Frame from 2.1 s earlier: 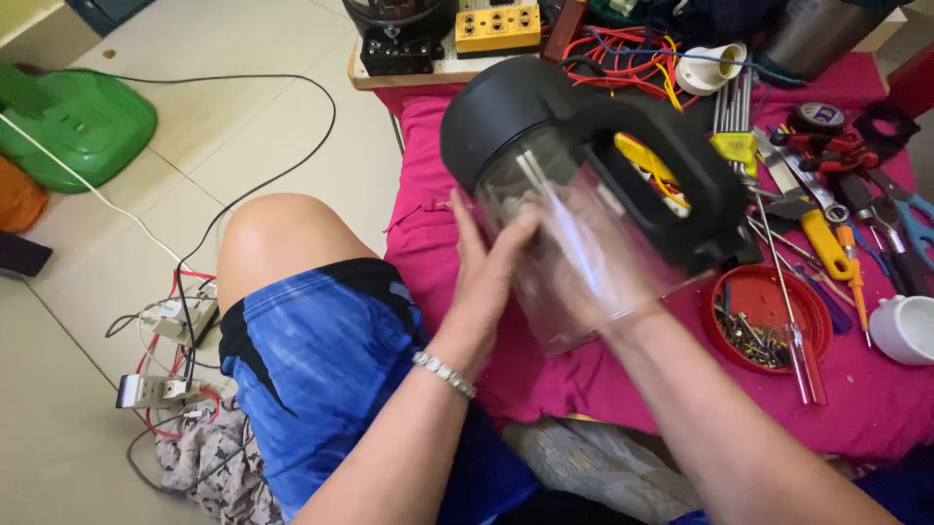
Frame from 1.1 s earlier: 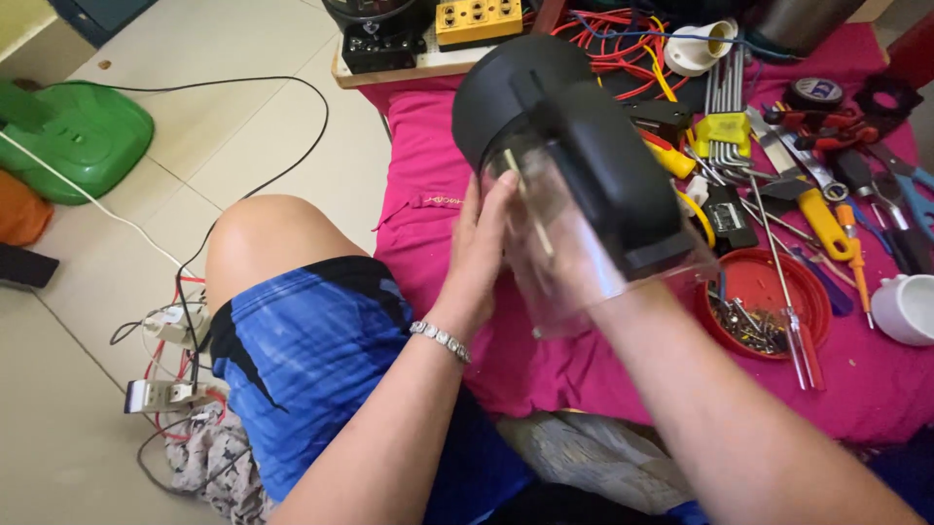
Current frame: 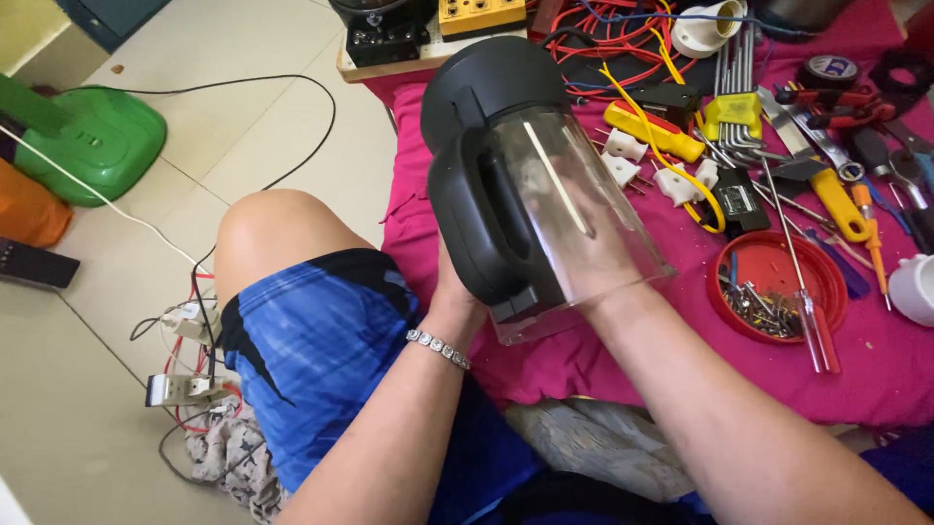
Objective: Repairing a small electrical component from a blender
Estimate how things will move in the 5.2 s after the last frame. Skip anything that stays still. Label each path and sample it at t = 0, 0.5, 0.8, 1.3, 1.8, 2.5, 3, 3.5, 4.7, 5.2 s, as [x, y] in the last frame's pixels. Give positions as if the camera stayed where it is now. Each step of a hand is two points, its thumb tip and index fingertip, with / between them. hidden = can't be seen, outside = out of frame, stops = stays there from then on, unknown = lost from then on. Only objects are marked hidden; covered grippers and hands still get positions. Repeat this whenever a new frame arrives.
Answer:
clear blender jug with black base and handle: hidden hidden hidden hidden hidden hidden hidden [552, 187] [580, 160] [578, 160]
right hand: [567, 176]/[552, 157] [510, 141]/[496, 140] [510, 151]/[506, 143] [499, 164]/[485, 148] [516, 176]/[499, 164] [534, 254]/[538, 225] [540, 166]/[547, 156] [553, 180]/[552, 174] [555, 161]/[546, 142] [569, 164]/[556, 148]

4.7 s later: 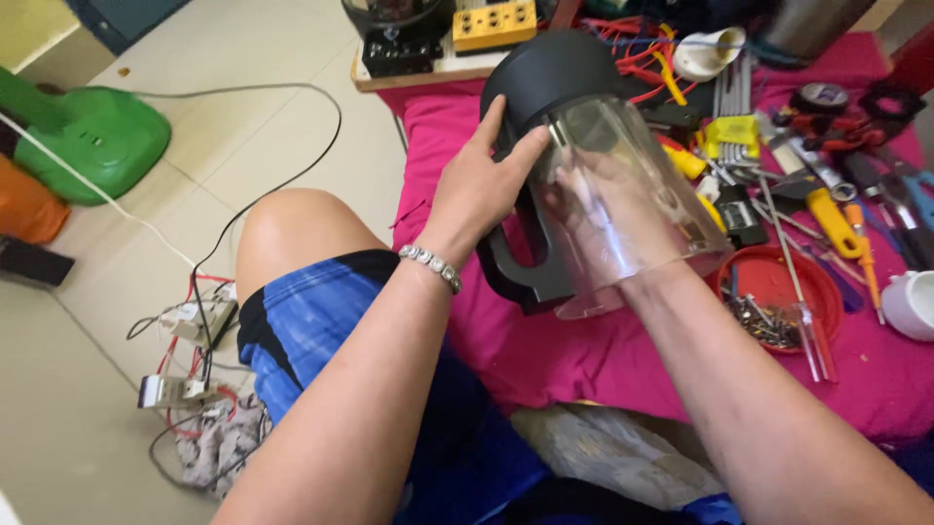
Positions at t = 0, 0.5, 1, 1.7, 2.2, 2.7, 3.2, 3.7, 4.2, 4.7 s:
small grey-white cleaning wad: hidden hidden hidden hidden [574, 252] hidden hidden hidden [575, 124] [579, 125]
left hand: [542, 139]/[497, 102] [530, 159]/[488, 115] stops
right hand: [571, 172]/[562, 154] [585, 175]/[572, 160] [542, 163]/[532, 162] [556, 163]/[545, 152] [582, 263]/[572, 243] [594, 206]/[575, 188] [549, 160]/[535, 157] [575, 120]/[568, 123] [575, 135]/[569, 136] [584, 135]/[581, 127]

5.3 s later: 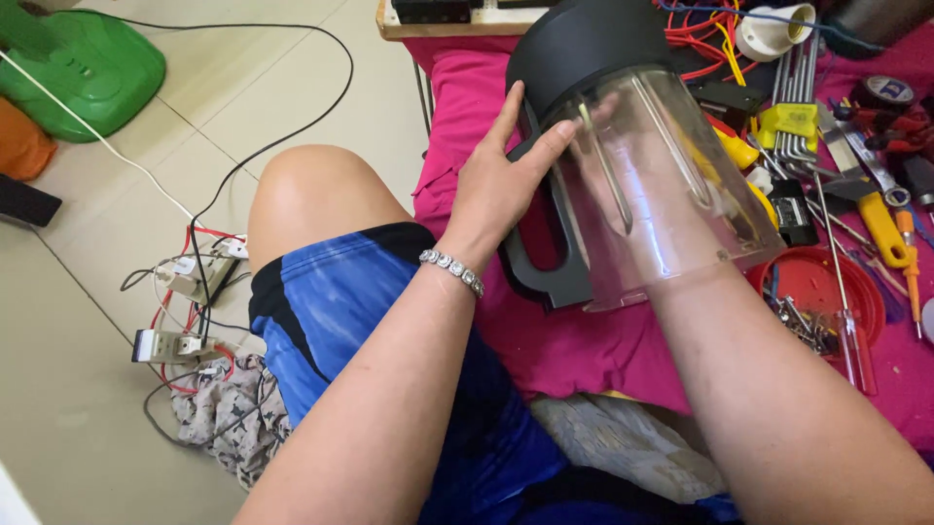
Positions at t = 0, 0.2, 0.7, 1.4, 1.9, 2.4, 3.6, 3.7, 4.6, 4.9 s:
small grey-white cleaning wad: [608, 101] [603, 102] [593, 103] hidden hidden [669, 220] [604, 95] [613, 135] [615, 260] [626, 272]
left hand: [570, 135]/[516, 83] [567, 140]/[518, 91] [571, 133]/[523, 92] [558, 139]/[508, 90] [561, 141]/[513, 93] [559, 145]/[515, 96] [562, 130]/[516, 94] [569, 127]/[520, 89] [558, 133]/[507, 96] [573, 138]/[523, 102]
right hand: [651, 101]/[632, 95] [641, 89]/[629, 95] [601, 93]/[586, 103] [616, 154]/[609, 116] [673, 128]/[651, 126] [695, 181]/[677, 165] [607, 110]/[596, 104] [690, 154]/[618, 147] [618, 247]/[610, 243] [558, 203]/[559, 211]

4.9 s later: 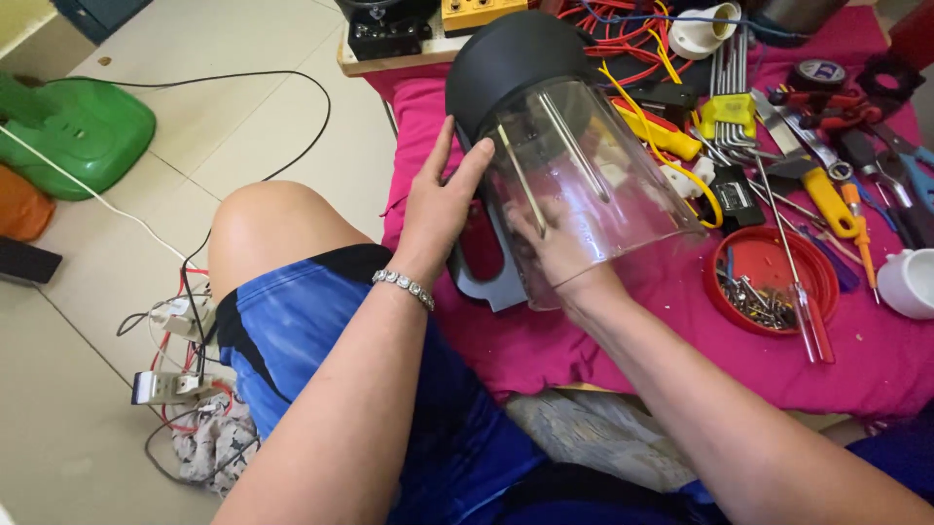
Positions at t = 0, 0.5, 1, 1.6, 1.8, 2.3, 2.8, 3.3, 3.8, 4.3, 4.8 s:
clear blender jug with black base and handle: [565, 156] [570, 158] [581, 150] [578, 146] [573, 140] [575, 141] [540, 149] [527, 154] stops
small grey-white cleaning wad: [568, 265] [591, 279] [595, 279] [598, 279] hidden hidden hidden [559, 223] [511, 175] [466, 132] [516, 96]
left hand: [498, 148]/[457, 120] [491, 150]/[450, 117] [492, 152]/[483, 112] [499, 147]/[493, 157] [478, 141]/[471, 158] [466, 146]/[466, 165] [438, 171]/[445, 155] [437, 173]/[439, 174] [436, 178]/[443, 180] stops
right hand: [503, 209]/[507, 216] [588, 297]/[586, 287] [651, 261]/[655, 254] [573, 279]/[570, 272] [580, 272]/[575, 265] [582, 272]/[584, 266] [575, 267]/[571, 256] [556, 242]/[550, 236] [509, 211]/[528, 206] [480, 122]/[481, 120] [532, 97]/[526, 97]

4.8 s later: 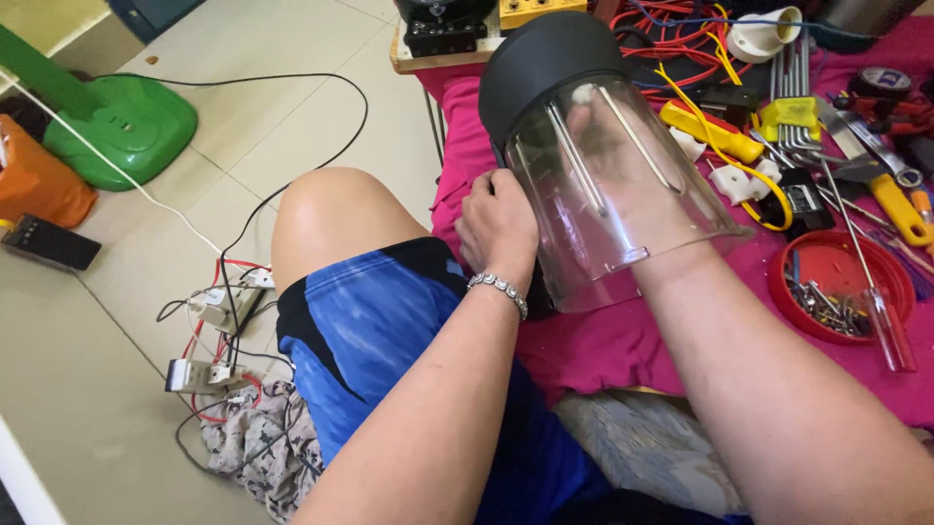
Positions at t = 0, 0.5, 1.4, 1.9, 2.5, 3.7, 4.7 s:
clear blender jug with black base and handle: [598, 155] [597, 151] [593, 154] [596, 157] [594, 156] [595, 157] [684, 134]
small grey-white cleaning wad: [584, 96] [585, 96] [593, 121] [596, 97] [611, 106] [602, 170] hidden
left hand: [502, 175]/[503, 175] [500, 173]/[505, 172] [496, 174]/[498, 177] [497, 174]/[499, 179] [497, 173]/[499, 176] [498, 171]/[502, 177] [612, 127]/[636, 126]
right hand: [602, 98]/[593, 98] [604, 102]/[592, 97] [596, 130]/[593, 120] [612, 103]/[601, 98] [635, 115]/[622, 100] [612, 169]/[610, 165] [726, 257]/[724, 247]

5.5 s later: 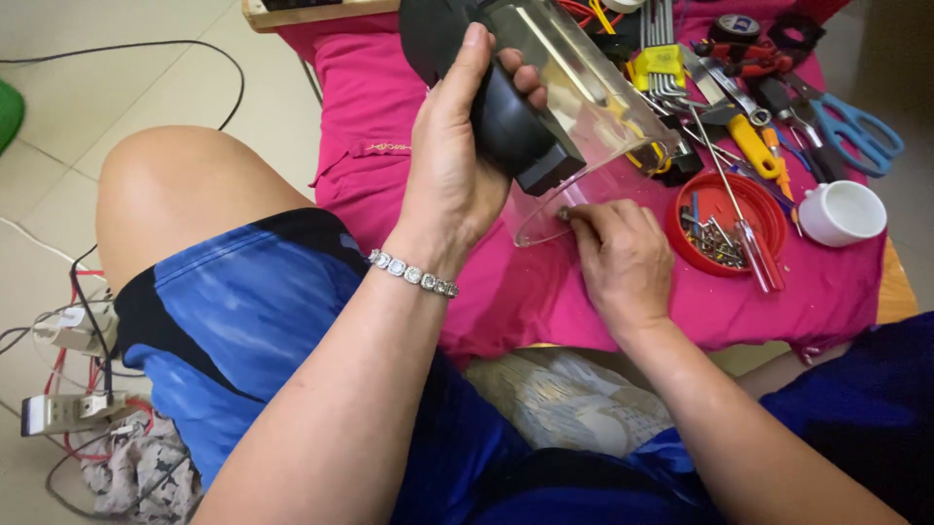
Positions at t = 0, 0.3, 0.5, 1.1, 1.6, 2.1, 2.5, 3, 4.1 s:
small grey-white cleaning wad: [563, 214] [610, 180] hidden hidden hidden hidden [587, 211] hidden [599, 191]
left hand: [469, 38]/[500, 43] [471, 37]/[509, 51] [471, 37]/[514, 59] [469, 42]/[502, 46] [477, 38]/[501, 39] [481, 38]/[505, 33] [476, 43]/[520, 59] stops
right hand: [575, 218]/[578, 213] [619, 179]/[624, 178] [591, 215]/[589, 221] [613, 203]/[607, 206] [619, 202]/[608, 208] [625, 190]/[619, 193] [597, 215]/[600, 214] [570, 219]/[570, 208] [611, 202]/[611, 198]

